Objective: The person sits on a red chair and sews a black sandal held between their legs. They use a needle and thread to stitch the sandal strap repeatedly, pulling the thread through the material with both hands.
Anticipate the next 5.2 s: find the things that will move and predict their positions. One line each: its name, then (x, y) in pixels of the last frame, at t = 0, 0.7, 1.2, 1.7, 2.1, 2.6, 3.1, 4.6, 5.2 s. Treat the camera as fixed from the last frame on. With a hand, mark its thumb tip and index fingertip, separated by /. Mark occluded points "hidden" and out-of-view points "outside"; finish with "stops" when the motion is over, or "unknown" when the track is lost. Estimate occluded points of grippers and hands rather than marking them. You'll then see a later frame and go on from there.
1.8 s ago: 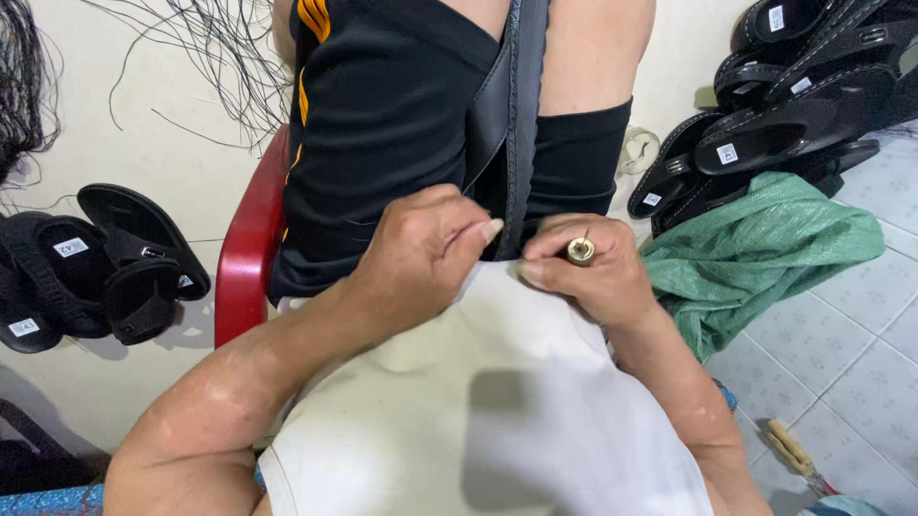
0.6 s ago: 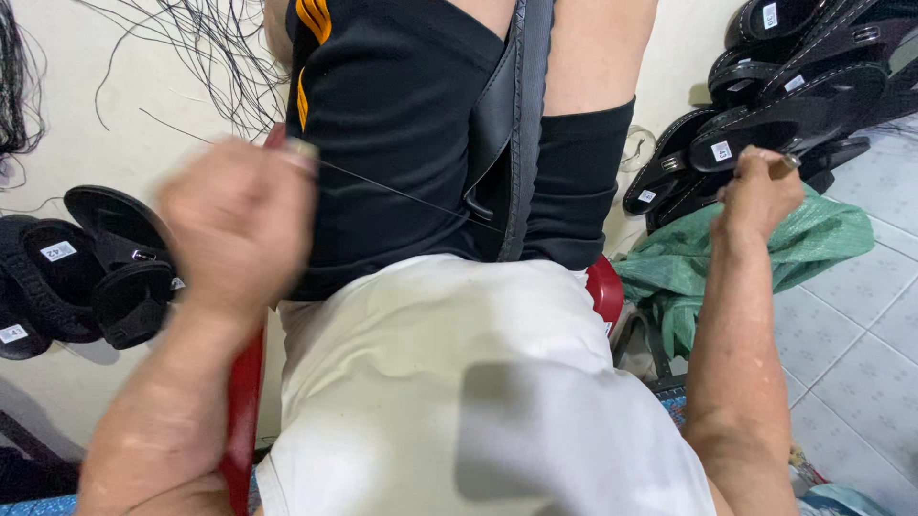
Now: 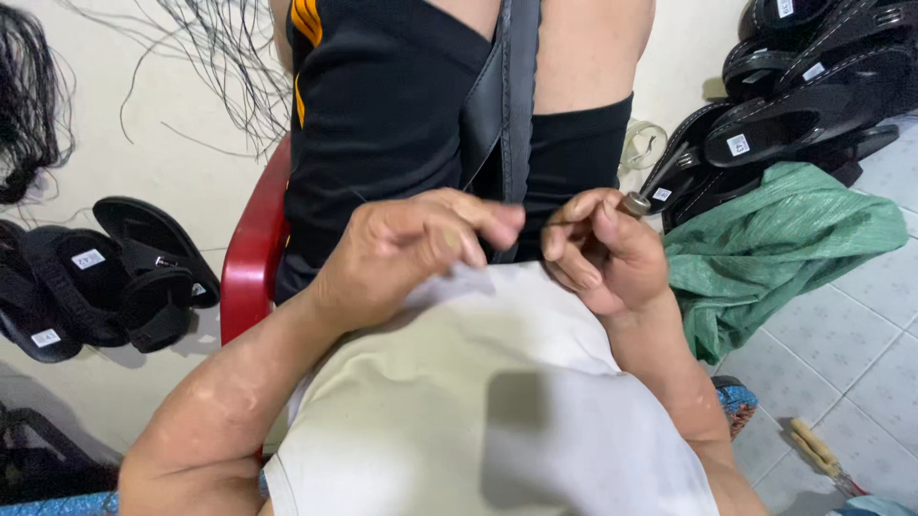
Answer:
wooden-handled sewing awl: (633, 206) (653, 256) (543, 221) (514, 229) (515, 270) (557, 316) (536, 302) (524, 279) (522, 273)
black stitching thread: (524, 234) (515, 237) (450, 238) (450, 238) (450, 238) (450, 238) (450, 238) (482, 277) (483, 246)
black sandal: (505, 107) (505, 107) (507, 119) (514, 110) (520, 144) (499, 167) (499, 173) (499, 202) (507, 168)
left hand: (450, 246)/(477, 273) (499, 253)/(476, 263) (422, 259)/(399, 213) (487, 289)/(490, 205) (481, 310)/(497, 243) (488, 311)/(492, 241) (485, 299)/(490, 238) (469, 317)/(468, 323) (472, 270)/(484, 267)
right hand: (600, 216)/(571, 212) (581, 238)/(569, 239) (490, 211)/(530, 230) (499, 223)/(508, 208) (494, 259)/(507, 235) (548, 313)/(549, 290) (529, 301)/(524, 295) (527, 283)/(516, 272) (522, 282)/(516, 268)

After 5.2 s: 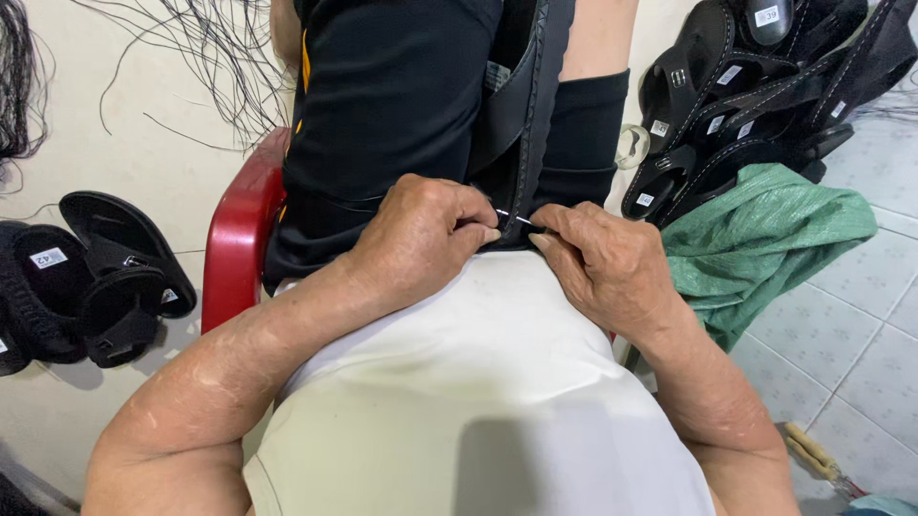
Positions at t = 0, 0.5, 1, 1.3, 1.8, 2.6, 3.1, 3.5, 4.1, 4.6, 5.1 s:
wooden-handled sewing awl: (539, 225) (595, 277) (623, 269) (646, 225) (610, 212) (729, 227) (629, 206) (629, 207) (629, 248) (560, 248) (558, 228)
black stitching thread: (493, 212) (540, 241) (540, 240) (558, 232) (531, 224) (493, 214) (530, 268) (514, 245) (579, 305) (488, 246) (488, 246)
left hand: (487, 227)/(500, 223) (489, 209)/(497, 178) (500, 208)/(501, 227) (496, 237)/(490, 238) (510, 243)/(508, 257) (155, 115)/(186, 135) (502, 275)/(502, 277) (477, 201)/(473, 222) (541, 255)/(554, 236) (230, 130)/(185, 113) (515, 248)/(508, 190)
right hand: (540, 234)/(533, 221) (580, 288)/(581, 262) (558, 292)/(565, 293) (600, 258)/(573, 250) (532, 209)/(534, 205) (692, 200)/(688, 194) (591, 192)/(563, 189) (579, 203)/(577, 229) (563, 243)/(570, 268) (553, 261)/(558, 240) (576, 233)/(558, 232)

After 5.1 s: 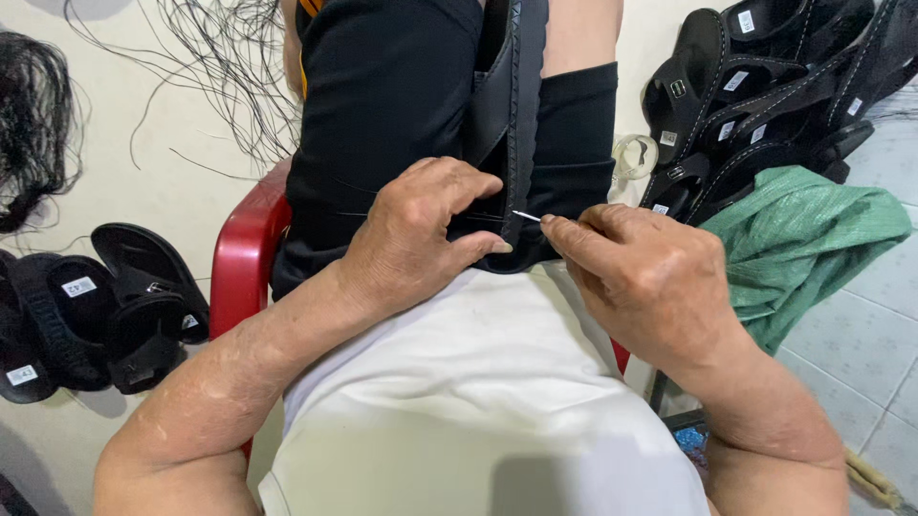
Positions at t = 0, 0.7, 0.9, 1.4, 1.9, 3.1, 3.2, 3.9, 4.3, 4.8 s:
wooden-handled sewing awl: (548, 222) (523, 216) (530, 217) (529, 213) (588, 275) (701, 119) (759, 96) (639, 186) (622, 187) (565, 227)
black stitching thread: (479, 216) (479, 216) (470, 214) (481, 199) (532, 235) (547, 171) (561, 169) (528, 205) (484, 211) (385, 197)
left hand: (508, 246)/(496, 187) (484, 219)/(472, 207) (483, 227)/(465, 236) (483, 213)/(494, 206) (479, 208)/(488, 181) (479, 195)/(459, 226) (449, 184)/(412, 228) (486, 236)/(495, 243) (477, 207)/(476, 233) (205, 142)/(221, 150)
right hand: (567, 227)/(549, 226) (531, 222)/(527, 217) (532, 220)/(532, 215) (531, 222)/(526, 211) (572, 284)/(573, 260) (620, 124)/(623, 119) (690, 99)/(698, 87) (597, 187)/(567, 173) (564, 196)/(577, 223) (569, 235)/(565, 210)

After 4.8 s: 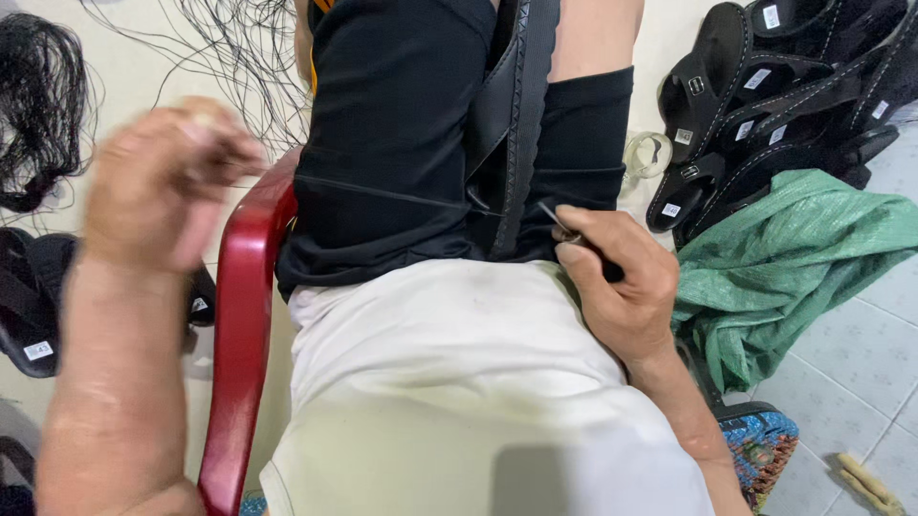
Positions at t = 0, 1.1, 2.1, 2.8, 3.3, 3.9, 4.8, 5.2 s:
wooden-handled sewing awl: (565, 232) (546, 210) (551, 190) (553, 183) (625, 213) (671, 194) (852, 71) (688, 179)
black stitching thread: (387, 195) (362, 182) (505, 184) (507, 185) (552, 201) (552, 222) (484, 189) (435, 180)
black sandal: (515, 109) (530, 101) (532, 66) stops
left hand: (211, 137)/(226, 146) (510, 243)/(504, 171) (499, 201)/(487, 206) (499, 203)/(507, 201) (479, 160)/(494, 134) (497, 188)/(497, 197) (358, 91)/(368, 106) (434, 155)/(381, 44)
right hand: (569, 241)/(567, 215) (570, 210)/(548, 213) (545, 189)/(545, 181) (549, 193)/(548, 177) (582, 226)/(595, 184) (613, 223)/(605, 207) (792, 66)/(797, 57) (627, 177)/(621, 175)

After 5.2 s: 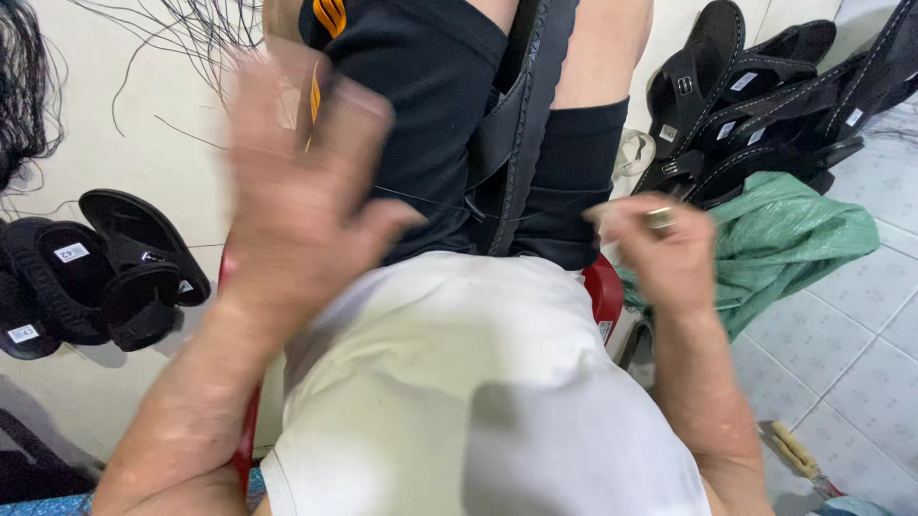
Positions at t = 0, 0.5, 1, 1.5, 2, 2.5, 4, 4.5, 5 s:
wooden-handled sewing awl: (660, 221) (627, 176) (613, 228) (537, 224) (535, 217) (519, 214) (574, 235) (631, 199) (738, 121)
black stitching thread: (423, 199) (482, 218) (444, 214) (353, 195) (353, 195) (353, 195) (510, 233) (519, 223) (547, 173)
left hand: (425, 207)/(375, 101) (472, 203)/(470, 231) (358, 193)/(359, 212) (472, 245)/(457, 191) (498, 251)/(502, 184) (471, 206)/(476, 197) (489, 213)/(492, 201) (485, 232)/(485, 241) (463, 195)/(414, 240)
right hand: (605, 213)/(600, 209) (578, 178)/(578, 210) (615, 246)/(588, 204) (545, 236)/(536, 224) (559, 231)/(534, 220) (529, 219)/(528, 220) (516, 236)/(527, 237) (585, 231)/(556, 219) (672, 113)/(680, 110)

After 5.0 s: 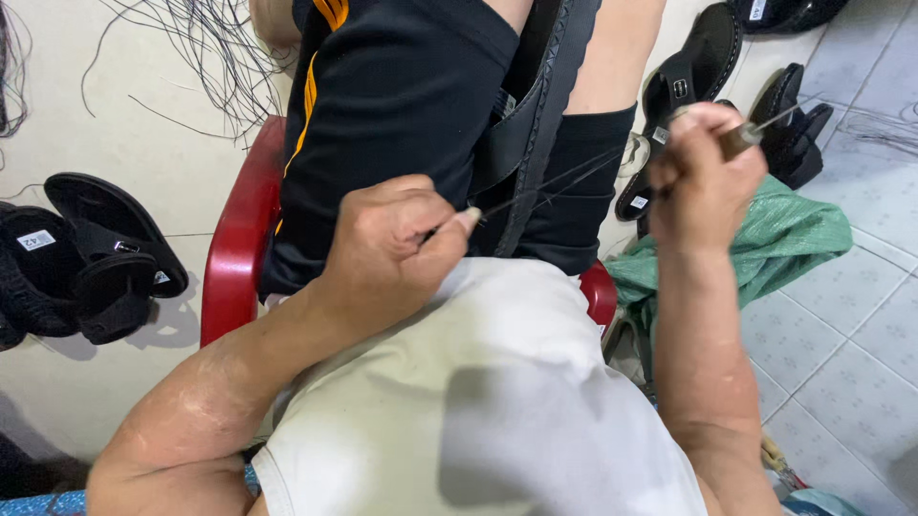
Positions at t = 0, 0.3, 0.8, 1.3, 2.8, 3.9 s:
wooden-handled sewing awl: (743, 138) (744, 176) (620, 211) (737, 168) (642, 208) (546, 228)
black stitching thread: (552, 183) (564, 155) (541, 182) (552, 178) (541, 228) (423, 213)
left hand: (470, 207)/(417, 253) (437, 201)/(404, 242) (437, 209)/(429, 230) (443, 206)/(435, 220) (493, 245)/(500, 267) (344, 186)/(313, 159)
right hand: (678, 126)/(685, 123) (695, 151)/(709, 124) (616, 172)/(597, 163) (730, 143)/(733, 149) (614, 205)/(588, 207) (549, 245)/(548, 228)

